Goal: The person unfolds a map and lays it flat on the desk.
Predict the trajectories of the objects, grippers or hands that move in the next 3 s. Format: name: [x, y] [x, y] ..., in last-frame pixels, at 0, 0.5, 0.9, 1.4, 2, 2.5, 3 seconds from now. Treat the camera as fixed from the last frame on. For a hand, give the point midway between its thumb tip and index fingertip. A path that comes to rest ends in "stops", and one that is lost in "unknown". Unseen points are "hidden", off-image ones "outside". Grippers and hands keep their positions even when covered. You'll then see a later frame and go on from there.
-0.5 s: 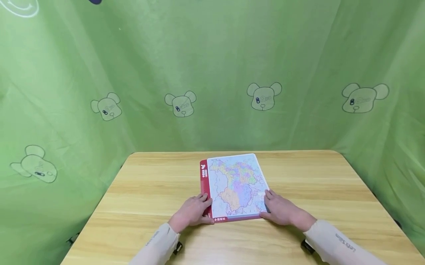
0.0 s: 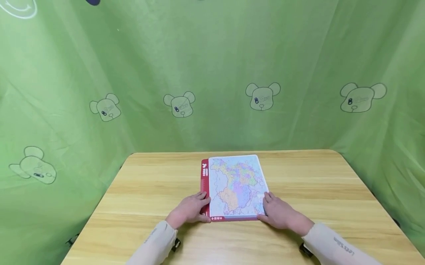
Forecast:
right hand: [270, 205] [260, 206] [249, 209] [238, 210] [236, 206] [238, 210] [238, 209]

